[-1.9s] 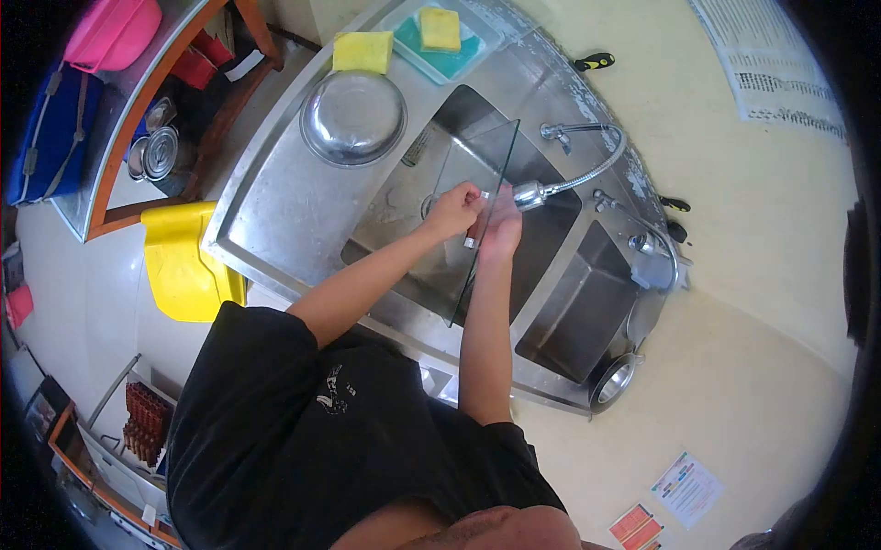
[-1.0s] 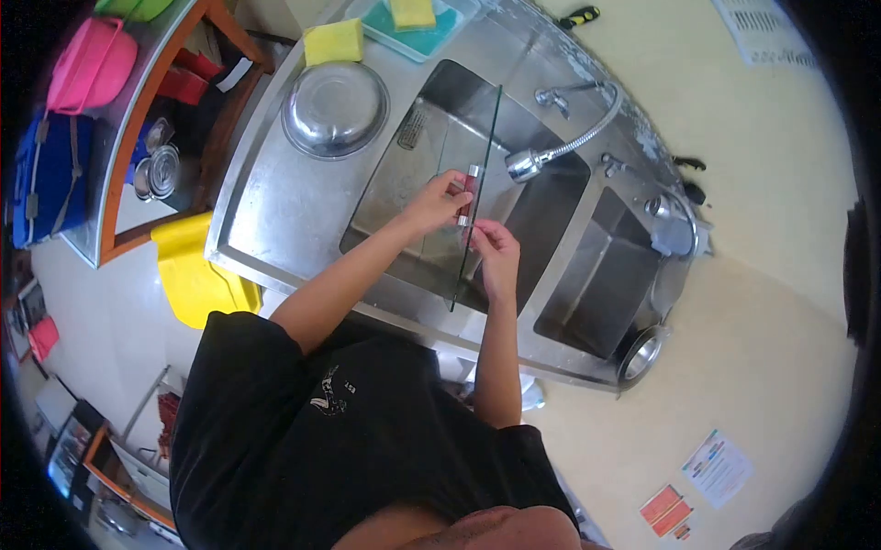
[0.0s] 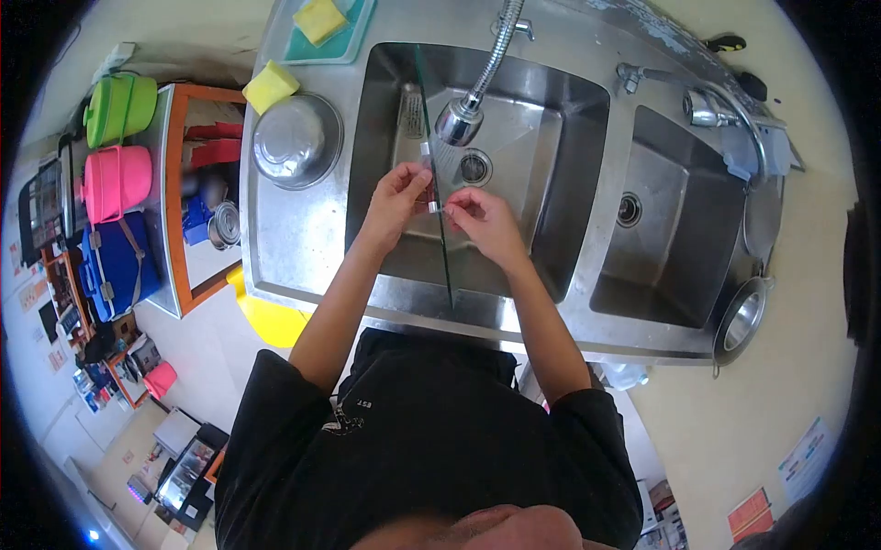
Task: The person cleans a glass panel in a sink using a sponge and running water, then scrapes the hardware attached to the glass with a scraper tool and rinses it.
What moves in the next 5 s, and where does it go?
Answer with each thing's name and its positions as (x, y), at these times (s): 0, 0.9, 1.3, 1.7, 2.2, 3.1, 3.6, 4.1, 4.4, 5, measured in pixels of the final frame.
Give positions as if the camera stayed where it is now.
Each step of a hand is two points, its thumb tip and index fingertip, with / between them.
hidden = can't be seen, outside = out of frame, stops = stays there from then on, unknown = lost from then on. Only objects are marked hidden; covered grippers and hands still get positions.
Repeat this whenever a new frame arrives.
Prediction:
glass panel with metal and brown handle: (435, 177) (422, 179) (403, 178) (403, 194) (412, 189) (426, 182) (429, 180) (433, 181) stops
left hand: (428, 175)/(431, 177) (434, 188)/(419, 167) (411, 194)/(398, 172) (407, 194)/(402, 177) (409, 193)/(409, 175) (424, 194)/(422, 172) (427, 194)/(427, 175) (431, 193)/(429, 173) stops
right hand: (450, 209)/(447, 204) (444, 172)/(436, 156) (398, 85)/(401, 59) (429, 205)/(435, 181) (441, 224)/(438, 215) (447, 214)/(447, 210) (451, 217)/(452, 208) (451, 209)/(453, 213) (462, 213)/(461, 206) (459, 211)/(461, 209)

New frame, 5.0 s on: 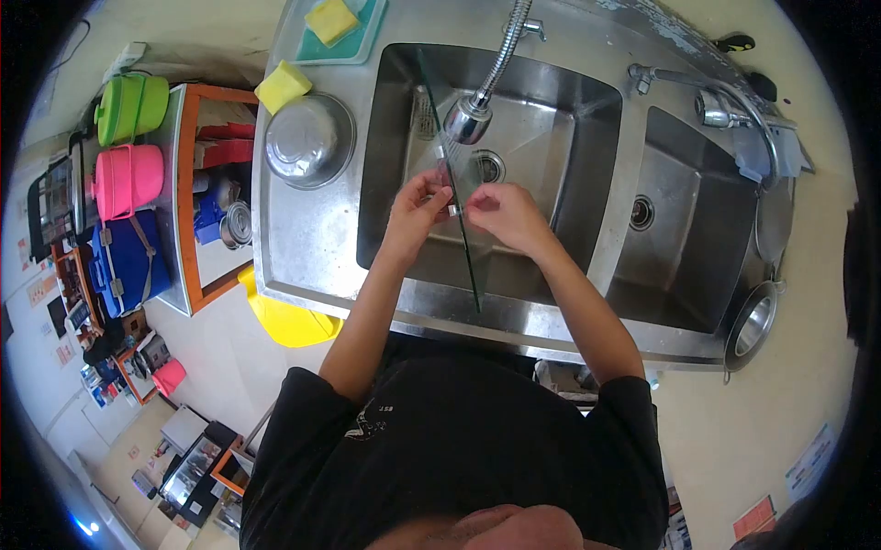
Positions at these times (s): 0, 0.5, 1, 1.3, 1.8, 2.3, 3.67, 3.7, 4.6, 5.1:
glass panel with metal and brown handle: (452, 179) (452, 180) (456, 179) (464, 178) (462, 177) (456, 163) (432, 191) (432, 193) (459, 186) (461, 187)
chrome flexible faucet spray head: (468, 118) (468, 118) (468, 118) (468, 118) (513, 147) (516, 156) (453, 107) (457, 108) (470, 119) (470, 119)
left hand: (449, 191)/(445, 176) (441, 169)/(444, 154) (445, 177)/(447, 166) (452, 176)/(456, 169) (472, 181)/(457, 164) (465, 157)/(452, 149) (445, 187)/(434, 174) (445, 189)/(433, 177) (457, 190)/(452, 173) (459, 196)/(451, 171)
right hand: (471, 211)/(474, 209) (460, 149)/(467, 144) (466, 165)/(463, 162) (501, 156)/(501, 131) (512, 128)/(509, 128) (519, 136)/(517, 137) (452, 96)/(453, 90) (455, 97)/(456, 91) (488, 211)/(488, 202) (489, 219)/(487, 209)

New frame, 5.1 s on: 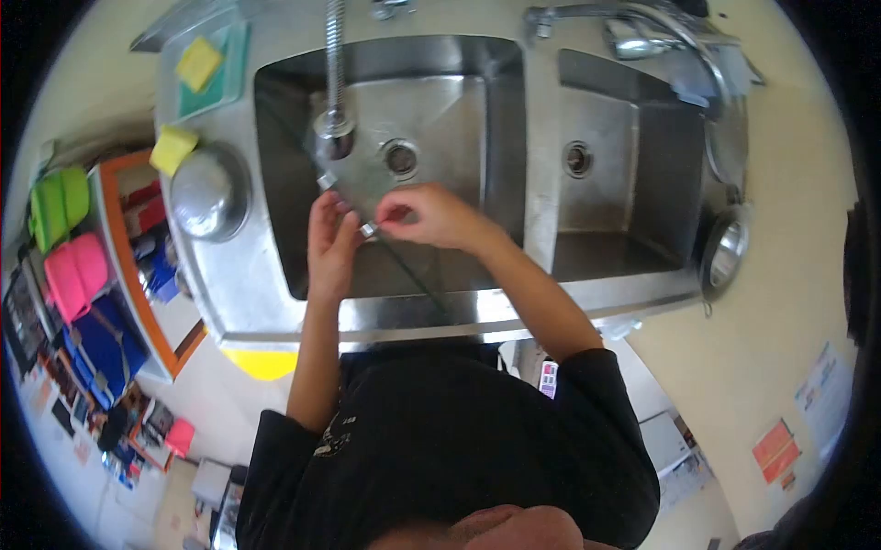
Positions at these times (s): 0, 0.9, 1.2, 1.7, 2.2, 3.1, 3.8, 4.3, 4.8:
glass panel with metal and brown handle: (352, 205) (354, 202) (356, 197) (354, 196) (350, 203) (315, 229) (309, 238) stops
metal scraper with black and yellow handle: outside outside outside outside outside (744, 16) (439, 233) (404, 222) (400, 223)
left hand: (353, 215)/(340, 190) (354, 211)/(342, 187) (358, 211)/(344, 186) (357, 211)/(343, 186) (349, 209)/(339, 192) (331, 233)/(314, 218) (319, 241)/(307, 226) stops

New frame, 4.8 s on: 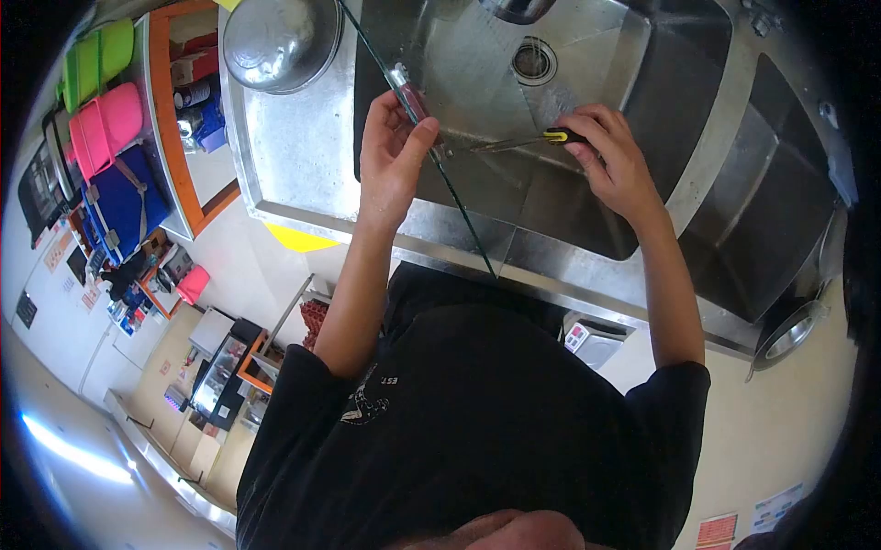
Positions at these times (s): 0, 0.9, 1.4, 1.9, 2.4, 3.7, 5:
glass panel with metal and brown handle: (416, 118) (418, 119) (421, 117) (418, 117) (415, 114) (404, 123) (397, 121)
metal scraper with black and yellow handle: (538, 139) (535, 144) (538, 134) (533, 129) (535, 146) (563, 125) (485, 78)
left hand: (434, 124)/(416, 96) (434, 120)/(418, 95) (437, 115)/(422, 93) (434, 117)/(418, 92) (428, 121)/(415, 94) (420, 119)/(399, 81) (394, 112)/(390, 88)
right hand: (573, 146)/(565, 124) (573, 139)/(562, 119) (580, 130)/(564, 108) (573, 138)/(562, 115) (569, 168)/(576, 163) (590, 142)/(594, 117) (513, 89)/(513, 68)

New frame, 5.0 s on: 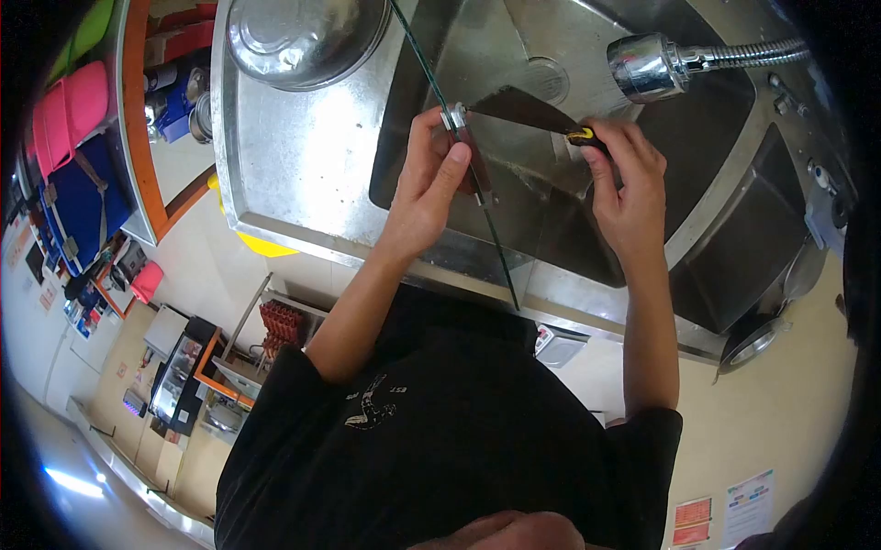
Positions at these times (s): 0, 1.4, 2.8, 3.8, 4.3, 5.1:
metal scraper with black and yellow handle: (557, 125) (555, 141) (583, 220) (564, 211) stops
left hand: (467, 148)/(455, 114) (469, 147)/(461, 110) (479, 161)/(464, 126) (478, 162)/(467, 121) (479, 162)/(467, 125) (478, 176)/(466, 131)
right hand: (591, 148)/(593, 126) (583, 163)/(591, 158) (583, 248)/(595, 228) (571, 239)/(582, 228) (572, 233)/(586, 227) (565, 237)/(575, 213)

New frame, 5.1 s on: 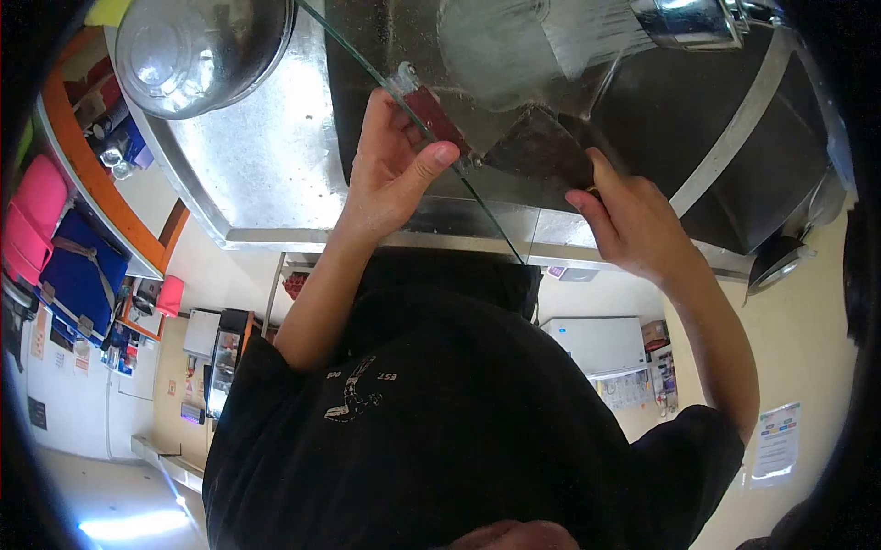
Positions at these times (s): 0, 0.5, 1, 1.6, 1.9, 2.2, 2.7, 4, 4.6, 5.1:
glass panel with metal and brown handle: (425, 128) (425, 125) (426, 123) (429, 125) (429, 126) (428, 126) (422, 123) (498, 93) (441, 68) (503, 95)
metal scraper with black and yellow handle: (569, 165) (566, 179) (576, 179) (571, 172) (571, 173) (562, 151) (557, 138) (776, 164) stops
chrome flexible faucet spray head: (690, 21) (690, 21) (690, 21) (690, 21) (690, 21) (690, 21) (690, 21) (690, 21) (690, 21) (699, 4)
left hand: (456, 155)/(429, 97) (456, 149)/(428, 92) (458, 152)/(431, 91) (458, 152)/(431, 93) (456, 152)/(432, 96) (457, 152)/(431, 97) (451, 152)/(429, 97) (479, 83)/(481, 66) (510, 95)/(488, 77) (525, 88)/(490, 88)
right hand: (577, 200)/(585, 166) (572, 208)/(589, 215) (579, 203)/(597, 207) (574, 208)/(579, 176) (577, 207)/(582, 179) (586, 154)/(584, 137) (580, 178)/(588, 150) (609, 48)/(598, 13) (502, 83)/(495, 69) unknown

